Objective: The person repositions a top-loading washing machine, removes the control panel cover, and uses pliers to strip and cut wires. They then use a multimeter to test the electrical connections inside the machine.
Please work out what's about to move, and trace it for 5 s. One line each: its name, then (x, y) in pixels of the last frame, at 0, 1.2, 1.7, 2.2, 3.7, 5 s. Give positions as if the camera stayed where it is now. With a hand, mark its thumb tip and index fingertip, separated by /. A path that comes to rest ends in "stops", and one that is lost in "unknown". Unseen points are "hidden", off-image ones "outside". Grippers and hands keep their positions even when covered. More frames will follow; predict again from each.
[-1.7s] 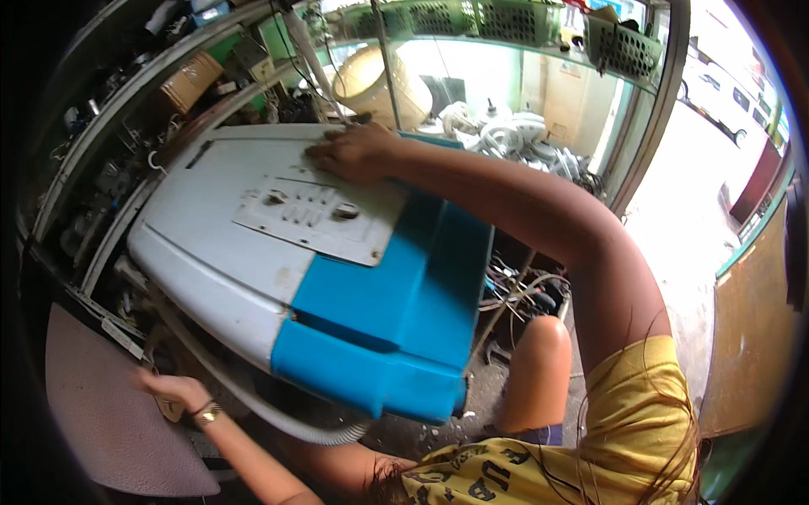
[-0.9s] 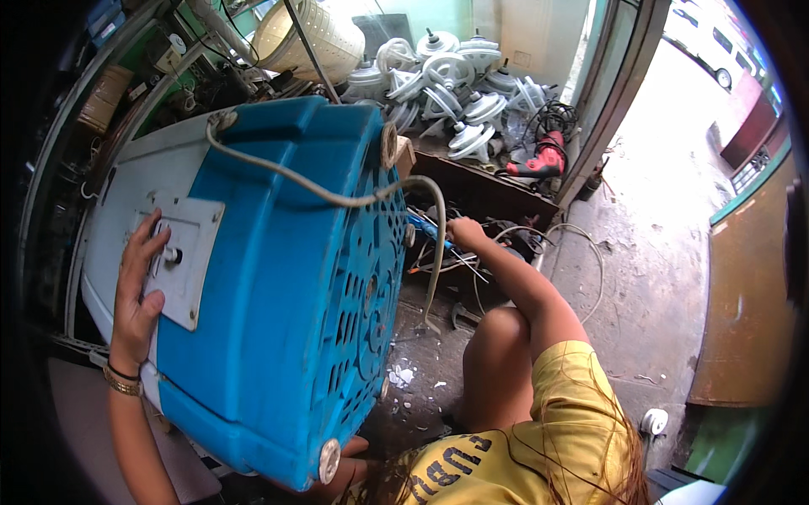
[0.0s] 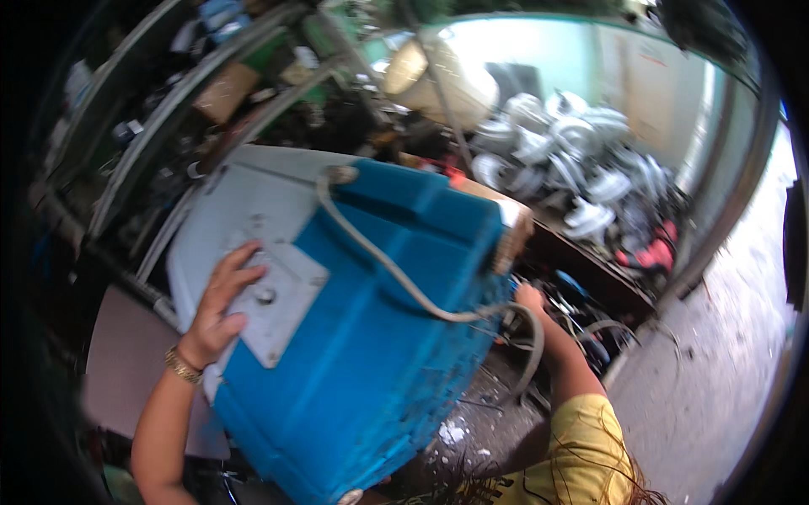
long screwdriver: hidden hidden (193, 224) (202, 224) (273, 173) (269, 182)
left hand: (245, 320)/(265, 271) (261, 326)/(285, 330) (264, 326)/(288, 336) (267, 322)/(290, 319) (278, 348)/(291, 333) (277, 352)/(289, 341)

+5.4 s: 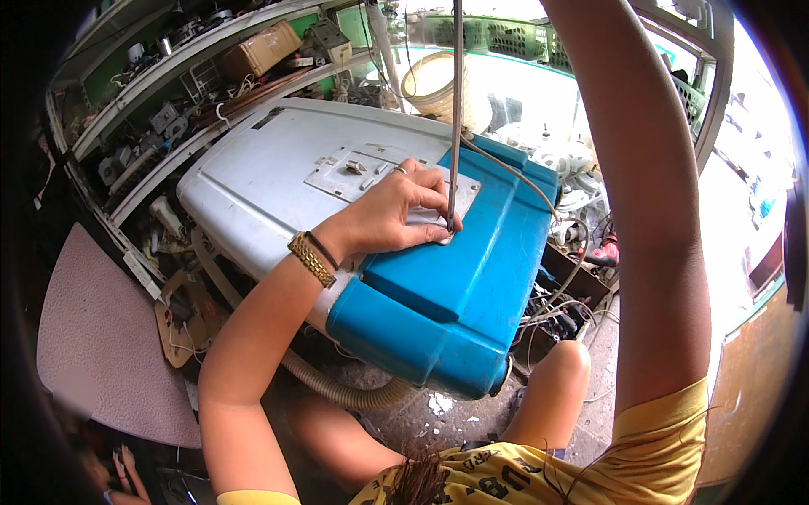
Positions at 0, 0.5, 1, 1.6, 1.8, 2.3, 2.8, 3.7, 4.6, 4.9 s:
long screwdriver: (456, 114) (495, 92) (498, 84) (483, 91) (490, 89) (481, 85) (488, 93) (463, 100) hidden hidden
left hand: (446, 242)/(454, 230) (450, 239)/(447, 227) (456, 214)/(445, 205) (431, 167)/(435, 169) (442, 169)/(450, 174) (484, 141)/(489, 134) (491, 137)/(493, 134) (479, 194)/(473, 181) (357, 68)/(365, 83) (335, 89)/(343, 99)

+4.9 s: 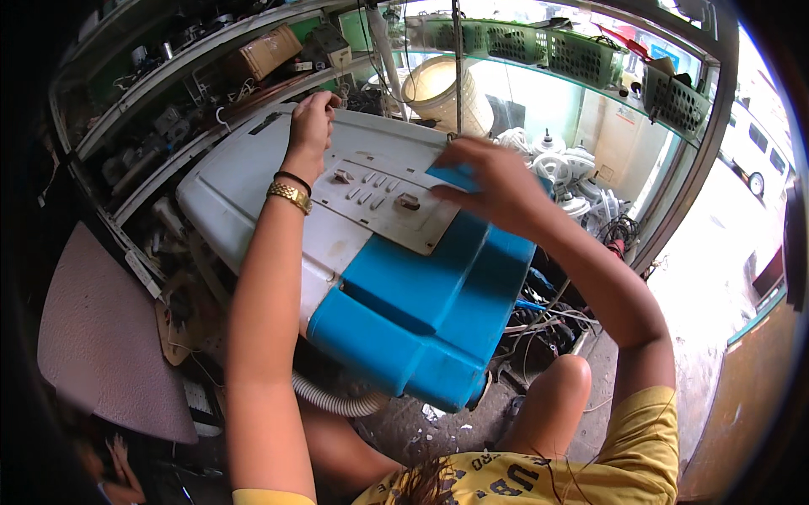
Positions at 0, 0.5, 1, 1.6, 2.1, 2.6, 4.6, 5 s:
white and blue washing machine: (356, 252) (356, 252) (356, 252) (356, 252) (356, 252) (356, 252) (351, 260) (320, 258)
white panel cover: (382, 202) (367, 200) (651, 191) hidden hidden hidden hidden hidden
left hand: (327, 95)/(334, 106) (335, 112)/(332, 118) (326, 121)/(343, 115) (368, 148)/(362, 150) (341, 121)/(351, 126) (158, 294)/(159, 281) (313, 313)/(334, 311) (288, 307)/(309, 301)
right hand: (441, 191)/(446, 167) (418, 201)/(433, 188) (651, 237)/(652, 228) (604, 366)/(614, 361) (452, 160)/(473, 120) (453, 145)/(464, 130) (436, 132)/(452, 123) (351, 121)/(384, 121)

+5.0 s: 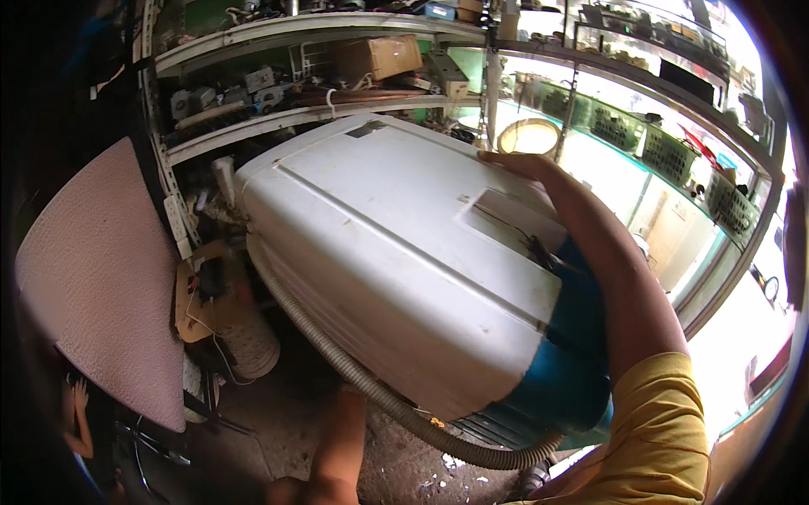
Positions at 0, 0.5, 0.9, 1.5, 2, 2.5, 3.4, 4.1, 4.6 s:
white and blue washing machine: (423, 278) (417, 311) (382, 352) (269, 344) (282, 382) (274, 387) (275, 404) (291, 414) (291, 414)
left hand: (367, 320)/(387, 320) (333, 368)/(355, 360) (290, 492)/(309, 481) unknown
right hand: (486, 153)/(503, 164) (537, 170)/(538, 181) (525, 185)/(518, 181) (440, 283)/(440, 265) (423, 366)/(428, 335) (411, 371)/(420, 335) (390, 374)/(407, 337) (536, 414)/(529, 400) (566, 417)/(561, 399)

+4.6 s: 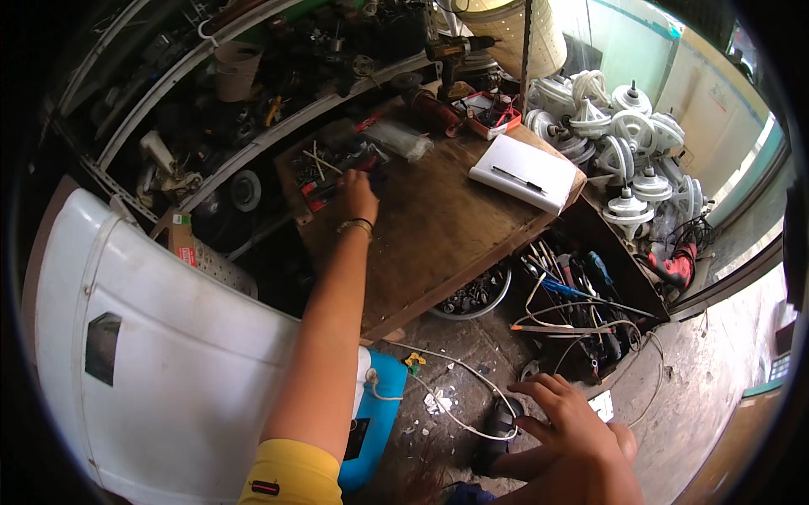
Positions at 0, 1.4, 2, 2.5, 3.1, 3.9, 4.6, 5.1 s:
blue-handled scissors: (367, 167) (443, 451) (442, 465) (419, 455) (420, 452) (420, 452) (420, 454) (468, 431)
bundle of wires: hidden (335, 418) (336, 421) (347, 424) (353, 418) (349, 417) (351, 417) (362, 434)
left hand: (361, 189)/(365, 180) (429, 465)/(427, 451) (347, 428)/(342, 423) (339, 422)/(355, 417) (353, 419)/(370, 414) (346, 418)/(374, 424) (340, 414)/(367, 421) (370, 443)/(372, 437)
right hand: (521, 418)/(518, 389) (458, 458)/(446, 450) (456, 481)/(442, 462) (419, 482)/(423, 455) (417, 480)/(426, 469) (413, 482)/(417, 465) (412, 478)/(415, 459) (470, 460)/(467, 429)

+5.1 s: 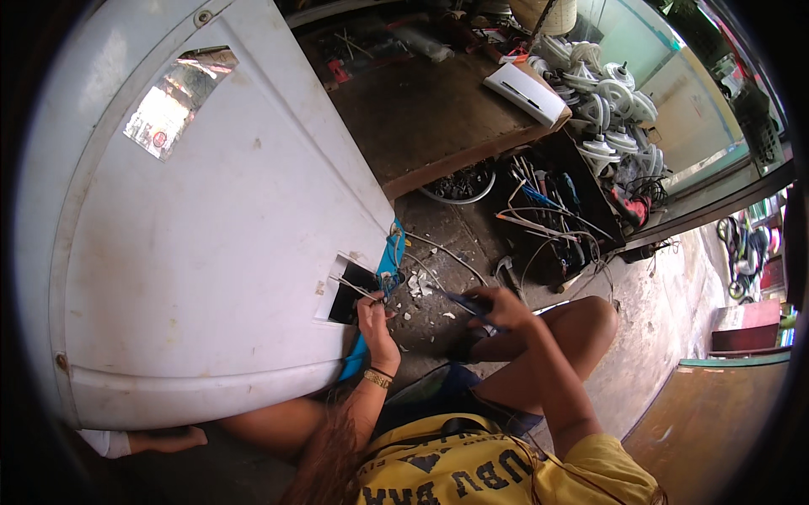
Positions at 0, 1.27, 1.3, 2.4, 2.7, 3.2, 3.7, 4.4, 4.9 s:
blue-handled scissors: (463, 303) (435, 131) (435, 131) (435, 131) (435, 131) (435, 131) (437, 128) (456, 326) (437, 311)
bundle of wires: (374, 290) (384, 305) (386, 305) (388, 315) (374, 303) (365, 290) (383, 284) (372, 305) (369, 313)
left hand: (379, 303)/(379, 299) (429, 362)/(438, 352) (430, 364)/(438, 352) (395, 309)/(404, 308) (400, 317)/(404, 319) (386, 320)/(393, 320) (384, 295)/(392, 299) (384, 326)/(391, 332) (384, 336)/(392, 343)
right hand: (472, 326)/(466, 296) (422, 311)/(414, 300) (422, 310)/(413, 302) (447, 345)/(439, 347) (399, 291)/(387, 296) (382, 286)/(383, 290) (449, 140)/(449, 133) (473, 343)/(454, 326) (457, 325)/(444, 311)

